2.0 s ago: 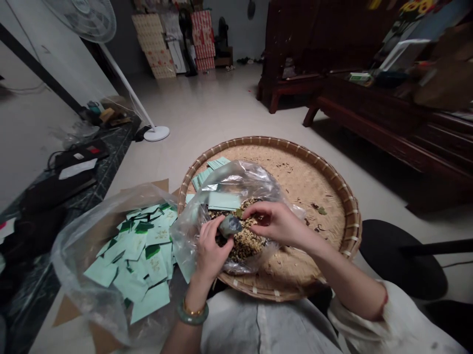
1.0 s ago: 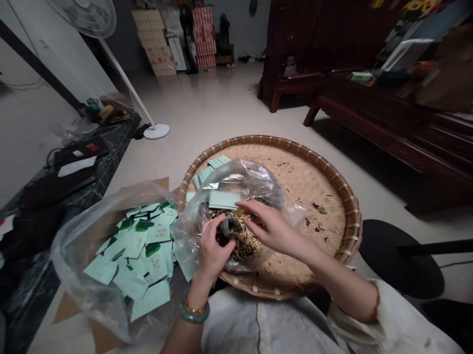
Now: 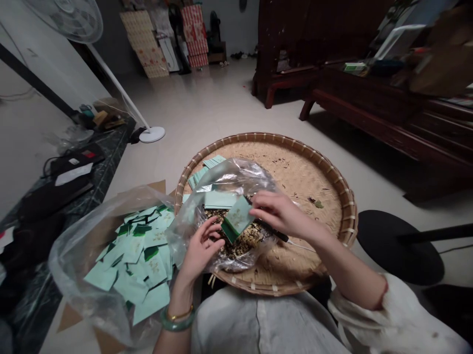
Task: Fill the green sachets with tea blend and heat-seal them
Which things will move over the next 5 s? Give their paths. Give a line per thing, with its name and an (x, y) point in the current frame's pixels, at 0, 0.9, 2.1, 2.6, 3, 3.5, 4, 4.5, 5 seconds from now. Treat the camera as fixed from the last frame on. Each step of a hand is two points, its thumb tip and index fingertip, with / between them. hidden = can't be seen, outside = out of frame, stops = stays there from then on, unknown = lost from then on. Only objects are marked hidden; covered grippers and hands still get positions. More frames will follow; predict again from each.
green tea sachet: (236, 219) (217, 237) (222, 233) (221, 233) (220, 239) (238, 236) (240, 245) (244, 251) (243, 245)
left hand: (225, 241)/(218, 218) (222, 242)/(216, 226) (226, 240)/(220, 223) (226, 239)/(221, 222) (229, 243)/(224, 224) (234, 238)/(232, 236) (237, 232)/(237, 232) (242, 228)/(241, 233) (248, 236)/(246, 231)
right hand: (249, 212)/(253, 220) (236, 237)/(232, 237) (244, 222)/(241, 220) (232, 227)/(219, 225) (233, 251)/(224, 234) (246, 229)/(242, 226) (246, 232)/(243, 222) (244, 226)/(247, 230) (239, 226)/(244, 231)

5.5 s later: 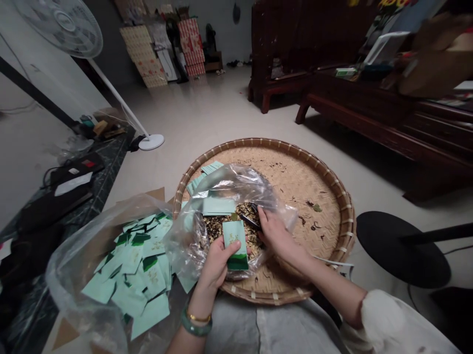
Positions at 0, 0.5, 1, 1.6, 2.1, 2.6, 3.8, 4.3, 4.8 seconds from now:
green tea sachet: (235, 245) (234, 249) (240, 255) (235, 244) (236, 245) (234, 240) (227, 240) (114, 283) (114, 283)
green tea sachet: hidden hidden hidden hidden hidden hidden (216, 207) (210, 207) (232, 240)
black handheld heat sealer: (256, 222) (260, 224) (254, 232) (264, 225) (253, 227) (258, 224) (259, 213) stops
left hand: (244, 241)/(242, 236) (246, 245)/(240, 240) (241, 239)/(243, 245) (242, 245)/(239, 243) (244, 243)/(240, 242) (240, 241)/(237, 241) (230, 247)/(229, 245) (172, 249)/(178, 226) (233, 240)/(233, 235)
right hand: (264, 228)/(258, 207) (266, 231)/(255, 216) (259, 236)/(248, 227) (260, 226)/(254, 232) (251, 231)/(243, 225) (252, 228)/(248, 228) (237, 207)/(236, 219) (219, 209)/(219, 212) (238, 232)/(232, 212)

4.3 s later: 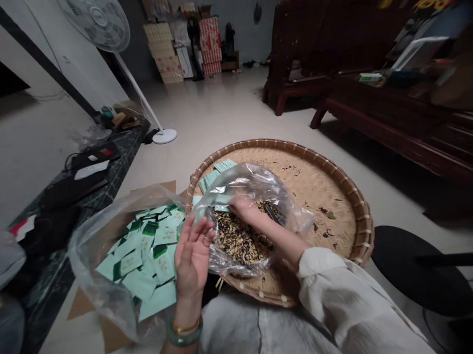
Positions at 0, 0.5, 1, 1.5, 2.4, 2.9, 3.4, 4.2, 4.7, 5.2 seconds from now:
green tea sachet: (222, 203) (245, 237) (249, 240) (249, 239) (250, 240) (247, 239) (251, 231) (239, 233) (229, 230) (229, 229)
left hand: (190, 237)/(195, 217) (246, 237)/(245, 232) (250, 240)/(249, 235) (250, 240)/(249, 236) (249, 238)/(248, 233) (245, 238)/(245, 234) (236, 230)/(237, 225) (238, 238)/(239, 222) (231, 236)/(225, 220) (232, 235)/(225, 220)
right hand: (231, 205)/(230, 209) (251, 230)/(247, 209) (255, 228)/(249, 213) (255, 228)/(247, 215) (257, 234)/(249, 221) (256, 230)/(252, 229) (251, 235)/(245, 234) (263, 214)/(251, 227) (247, 246)/(234, 223) (243, 241)/(235, 234)

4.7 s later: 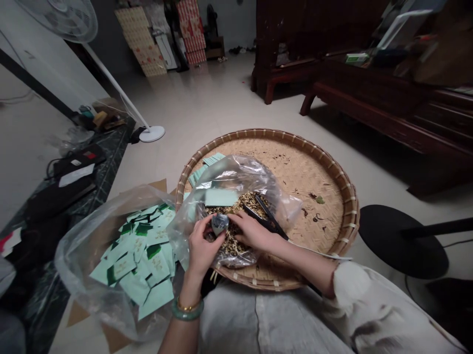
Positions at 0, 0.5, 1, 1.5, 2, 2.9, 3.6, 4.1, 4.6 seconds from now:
green tea sachet: (219, 224) (219, 224) (227, 224) (228, 227) (227, 224) (229, 227) (236, 219) (241, 220) (243, 237)
left hand: (222, 230)/(215, 215) (223, 229)/(215, 215) (226, 231)/(223, 214) (229, 231)/(228, 215) (231, 231)/(227, 214) (232, 229)/(228, 213) (231, 233)/(230, 216) (239, 236)/(236, 227) (241, 226)/(238, 227)
right hand: (239, 238)/(225, 217) (235, 233)/(226, 227) (249, 220)/(242, 215) (244, 225)/(230, 223) (242, 222)/(227, 211) (242, 219)/(235, 217) (248, 219)/(247, 223) (251, 214)/(252, 198) (245, 225)/(250, 224)

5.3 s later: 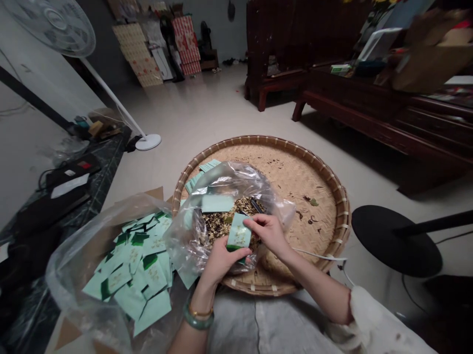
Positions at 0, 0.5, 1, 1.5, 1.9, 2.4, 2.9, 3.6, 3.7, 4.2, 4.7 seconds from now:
green tea sachet: (239, 234) (239, 242) (232, 237) (235, 246) (234, 245) (234, 243) (234, 247) (232, 244) (231, 244) (238, 251) hidden
black handheld heat sealer: (259, 208) (259, 208) (252, 217) (249, 225) (248, 224) (255, 220) (249, 225) (254, 219) (254, 210) (259, 210) (259, 210)
left hand: (253, 250)/(246, 245) (244, 236)/(245, 235) (243, 237)/(238, 230) (247, 244)/(241, 237) (232, 230)/(237, 236) (229, 232)/(233, 243) (231, 232)/(234, 245) (228, 231)/(231, 245) (228, 232)/(230, 246) (237, 236)/(237, 252) (119, 256)/(149, 226)
right hand: (243, 221)/(248, 230) (239, 223)/(241, 229) (259, 224)/(253, 202) (253, 230)/(241, 221) (249, 228)/(240, 222) (251, 222)/(246, 224) (248, 231)/(241, 224) (250, 219)/(246, 220) (254, 213)/(252, 207) (231, 222)/(239, 231) (211, 213)/(211, 208)

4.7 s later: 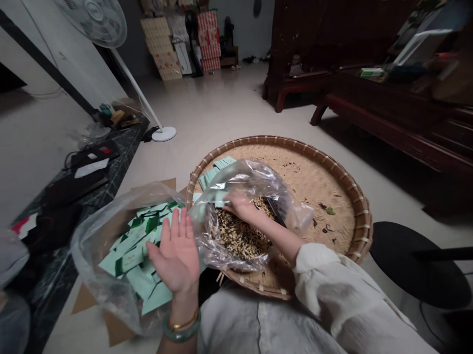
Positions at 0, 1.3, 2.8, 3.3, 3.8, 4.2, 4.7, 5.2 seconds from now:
green tea sachet: (222, 200) (251, 237) (251, 225) (250, 224) (235, 226) (229, 224) stops
left hand: (142, 237)/(167, 213) (249, 235)/(249, 233) (243, 229)/(241, 225) (247, 236)/(245, 214) (238, 231)/(233, 217) (232, 232)/(225, 217) stops
right hand: (223, 208)/(223, 203) (256, 226)/(249, 211) (252, 227)/(248, 228) (252, 219)/(245, 230) (262, 220)/(254, 218) (256, 241)/(240, 222) (245, 251)/(231, 234) (249, 242)/(240, 237)

